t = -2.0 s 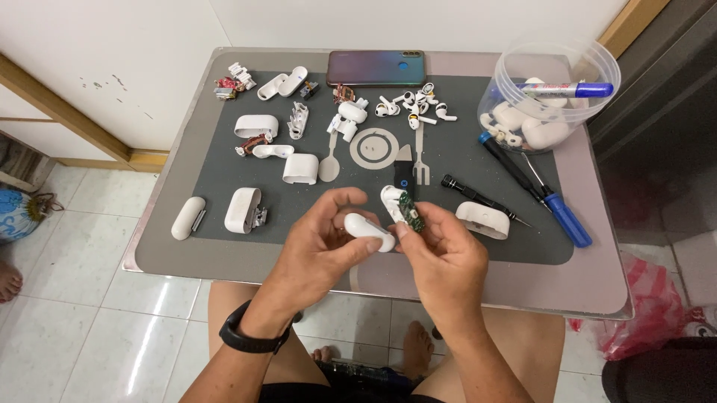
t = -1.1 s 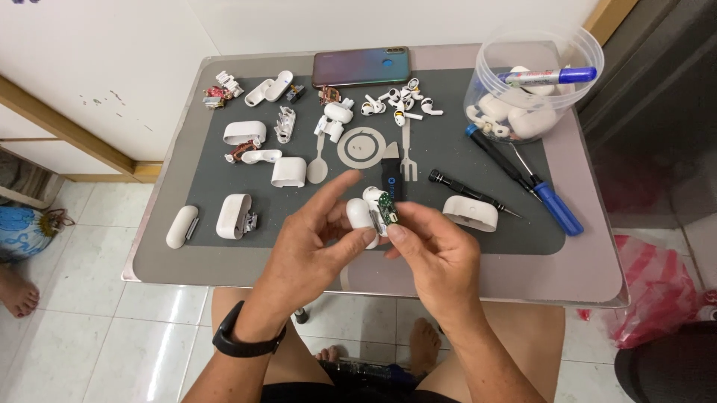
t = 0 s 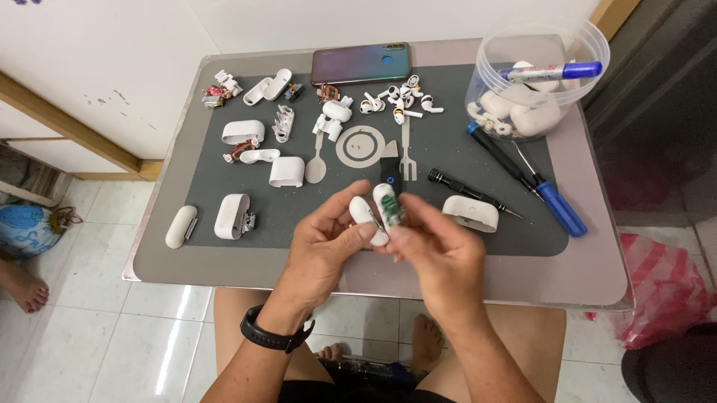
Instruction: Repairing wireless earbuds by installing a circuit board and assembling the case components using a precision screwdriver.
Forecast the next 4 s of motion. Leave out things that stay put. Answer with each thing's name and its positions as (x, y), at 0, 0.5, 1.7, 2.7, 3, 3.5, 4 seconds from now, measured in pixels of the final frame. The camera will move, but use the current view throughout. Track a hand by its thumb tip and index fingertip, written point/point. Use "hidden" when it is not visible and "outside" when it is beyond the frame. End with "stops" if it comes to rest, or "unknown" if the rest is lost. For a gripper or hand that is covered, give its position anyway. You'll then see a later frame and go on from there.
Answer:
left hand: (372, 228)/(367, 184) (378, 232)/(364, 185) (381, 228)/(377, 187) stops
right hand: (390, 235)/(401, 201) (406, 227)/(403, 201) (408, 232)/(402, 204) (407, 232)/(402, 203) (409, 238)/(401, 203) (411, 247)/(401, 210) (417, 240)/(398, 213)

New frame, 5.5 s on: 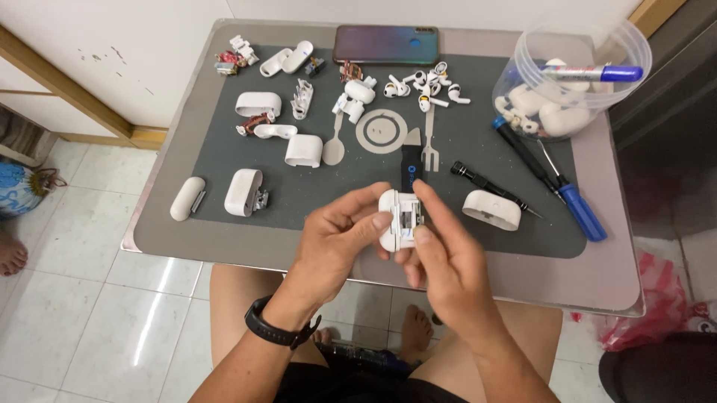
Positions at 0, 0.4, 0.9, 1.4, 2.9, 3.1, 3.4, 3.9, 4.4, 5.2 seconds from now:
white earbud case inner assembly with lid and circuit board: (400, 221) (405, 217) (420, 230) (402, 233) (399, 229) (421, 234) (603, 264) (532, 225) (434, 203) (435, 207)
white earbud case outer shell: (492, 209) (492, 209) (492, 209) (492, 209) (492, 209) (492, 209) (492, 209) (432, 212) (370, 212) (353, 191)
left hand: (382, 223)/(390, 192) (391, 222)/(395, 191) (399, 252)/(412, 219) (382, 244)/(389, 205) (376, 226)/(388, 205) (383, 213)/(390, 194) (480, 228)/(514, 193) (425, 232)/(443, 195) (356, 234)/(363, 208) (348, 209)/(351, 174)
right hand: (420, 239)/(415, 189) (427, 227)/(411, 186) (442, 225)/(406, 203) (408, 263)/(418, 206) (411, 251)/(413, 202) (440, 256)/(437, 208) (621, 289)/(628, 236) (550, 245)/(549, 199) (453, 215)/(442, 177) (453, 220)/(444, 179)

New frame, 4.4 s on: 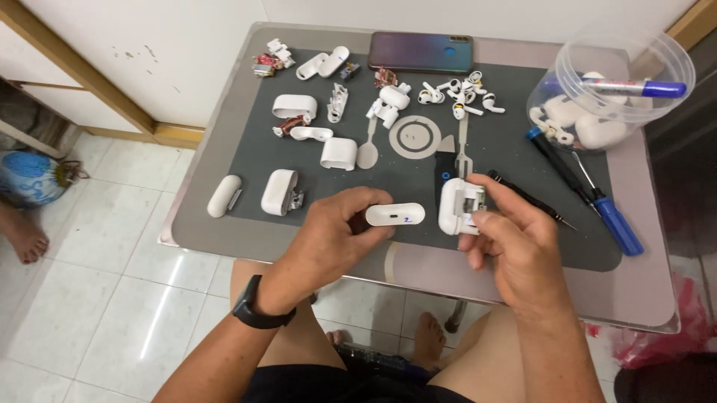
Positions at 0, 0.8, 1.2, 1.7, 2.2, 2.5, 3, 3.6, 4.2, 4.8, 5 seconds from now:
white earbud case inner assembly with lid and circuit board: (462, 207) (463, 211) (460, 211) (461, 213) (455, 213) (455, 209) (440, 220) (425, 235) (431, 233) (425, 211) (427, 210)
white earbud case outer shell: (394, 215) (378, 193) (381, 194) (388, 197) (416, 199) (414, 199) (401, 185) (416, 192) (423, 199) (408, 184) (410, 184)
left hand: (384, 236)/(392, 210) (377, 211)/(379, 177) (383, 213)/(383, 176) (388, 226)/(385, 178) (406, 216)/(407, 186) (408, 217)/(406, 183) (383, 189)/(393, 168) (404, 189)/(407, 173) (411, 199)/(413, 184) (412, 199)/(397, 174) (406, 196)/(397, 172)
right hand: (482, 219)/(469, 182) (482, 224)/(471, 183) (474, 230)/(473, 184) (477, 230)/(475, 184) (474, 231)/(468, 183) (472, 230)/(468, 182) (465, 228)/(449, 187) (448, 235)/(433, 204) (445, 222)/(447, 214) (442, 215)/(445, 194) (438, 214)/(448, 186)

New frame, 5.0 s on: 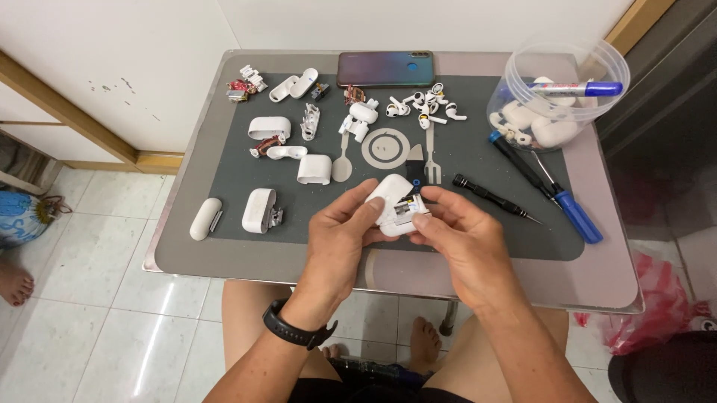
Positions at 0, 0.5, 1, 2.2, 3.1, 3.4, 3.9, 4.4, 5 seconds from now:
white earbud case inner assembly with lid and circuit board: (403, 217) (396, 218) (400, 223) (404, 245) (392, 217) (394, 213) (386, 219) (389, 224) (393, 228)
white earbud case outer shell: (389, 194) (383, 192) (394, 207) (404, 233) (391, 223) (393, 223) (389, 233) (392, 238) (397, 236)
left hand: (381, 205)/(374, 183) (371, 200)/(367, 179) (377, 205)/(380, 188) (404, 265)/(409, 209) (389, 229)/(387, 197) (370, 209)/(384, 190) (362, 205)/(374, 199) (370, 225)/(375, 205) (365, 235)/(376, 217)
right hand: (414, 221)/(423, 193) (410, 224)/(420, 198) (412, 224)/(423, 188) (409, 271)/(411, 215) (406, 229)/(397, 231) (399, 232)/(396, 222) (394, 246)/(397, 224) (400, 248)/(402, 225) (404, 256)/(400, 230)

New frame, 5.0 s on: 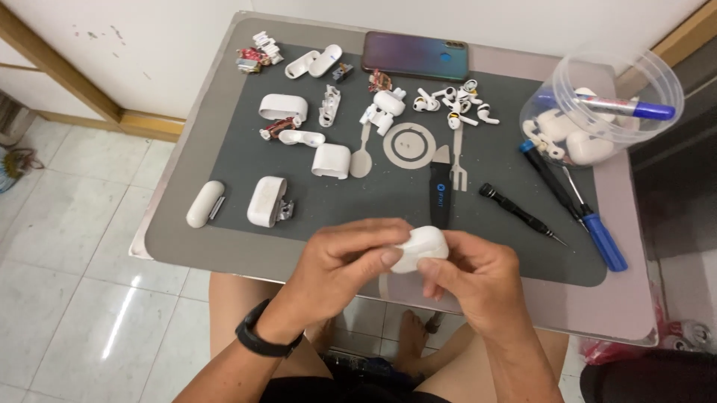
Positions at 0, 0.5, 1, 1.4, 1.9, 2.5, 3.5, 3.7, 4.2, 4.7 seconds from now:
white earbud case inner assembly with lid and circuit board: (417, 245) (419, 240) (421, 232) (442, 236) (446, 253) (419, 241) (411, 233) (414, 235) (420, 235) (415, 231)
white earbud case outer shell: (420, 254) (421, 248) (422, 236) (438, 243) (440, 253) (427, 245) (415, 243) (418, 245) stops
left hand: (388, 252)/(402, 233) (399, 253)/(410, 224) (408, 257)/(415, 218) (433, 270)/(437, 237) (442, 291)/(435, 227) (405, 269)/(412, 235) (400, 256)/(409, 216) (387, 250)/(400, 220) stops
right hand: (423, 275)/(420, 245) (428, 256)/(423, 231) (417, 246)/(424, 199) (457, 242)/(437, 197) (490, 204)/(408, 212) (431, 257)/(443, 206) (450, 232)/(403, 249) (456, 233)/(409, 250) (429, 253)/(414, 238) (425, 253)/(412, 241)

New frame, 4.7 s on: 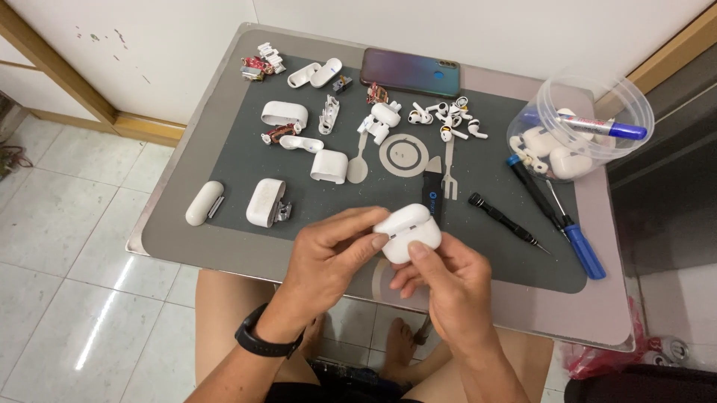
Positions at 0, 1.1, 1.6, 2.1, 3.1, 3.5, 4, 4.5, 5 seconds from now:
white earbud case inner assembly with lid and circuit board: (407, 228) (470, 190) hidden hidden hidden hidden hidden hidden hidden
white earbud case outer shell: (412, 241) (472, 197) hidden hidden hidden hidden hidden hidden hidden
white earbud case shell with blue writing inside: (266, 201) (266, 201) (266, 201) (266, 201) (311, 193) (322, 222) (335, 283) (331, 275) (341, 272)
left hand: (381, 245)/(388, 216) (372, 234)/(380, 207) (424, 264)/(434, 257) (380, 348)/(385, 344) (307, 209)/(306, 192) (299, 232)/(307, 209) (308, 279)/(327, 253) (313, 281)/(330, 257) (259, 257)/(242, 231)
right hand: (415, 250)/(404, 239) (474, 212)/(492, 185) unknown

